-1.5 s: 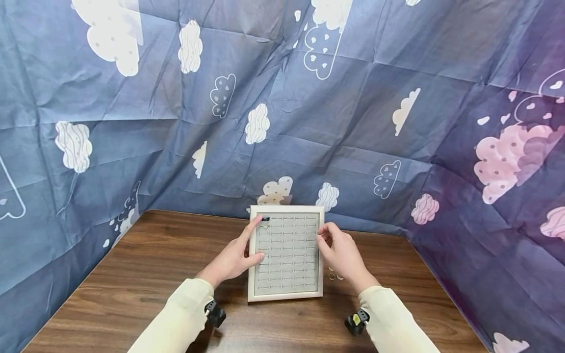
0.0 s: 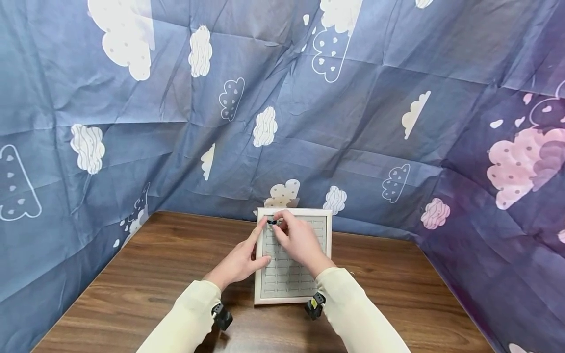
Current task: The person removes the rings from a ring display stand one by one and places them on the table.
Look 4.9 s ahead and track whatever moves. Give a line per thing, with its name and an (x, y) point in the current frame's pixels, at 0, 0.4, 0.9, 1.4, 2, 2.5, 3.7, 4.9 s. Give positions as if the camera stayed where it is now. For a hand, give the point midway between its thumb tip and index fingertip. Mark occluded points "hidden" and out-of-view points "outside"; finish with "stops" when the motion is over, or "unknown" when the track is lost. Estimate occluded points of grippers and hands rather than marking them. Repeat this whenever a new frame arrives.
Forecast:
black ring: (272, 222) (272, 222) (272, 222) (272, 221) (280, 222) (294, 224) hidden hidden
right hand: (282, 223) (280, 223) (281, 224) (284, 223) (292, 223) (306, 227) (349, 240) (353, 273)

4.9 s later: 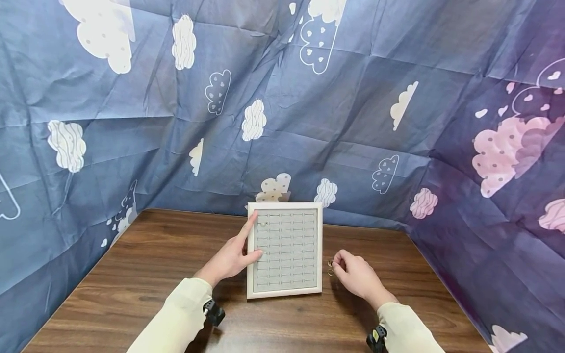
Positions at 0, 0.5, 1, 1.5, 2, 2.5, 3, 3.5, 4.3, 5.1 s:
right hand: (344, 265) (342, 275) (341, 282) (340, 281) (340, 271) (334, 241) (316, 228) (302, 225) (280, 227) (273, 226)

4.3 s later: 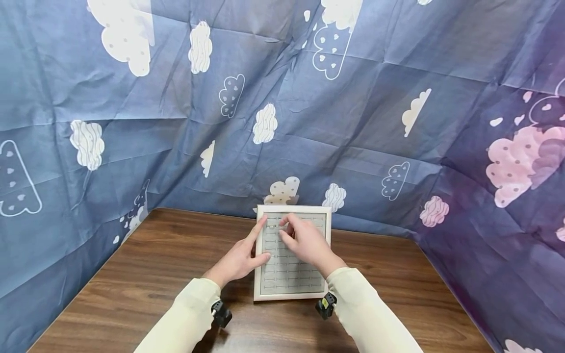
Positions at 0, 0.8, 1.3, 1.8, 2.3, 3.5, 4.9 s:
thin silver ring: (270, 227) (271, 227) (271, 229) (274, 229) (295, 231) hidden (348, 277)
right hand: (289, 230) (282, 229) (283, 232) (286, 233) (307, 235) (350, 255) (360, 291)

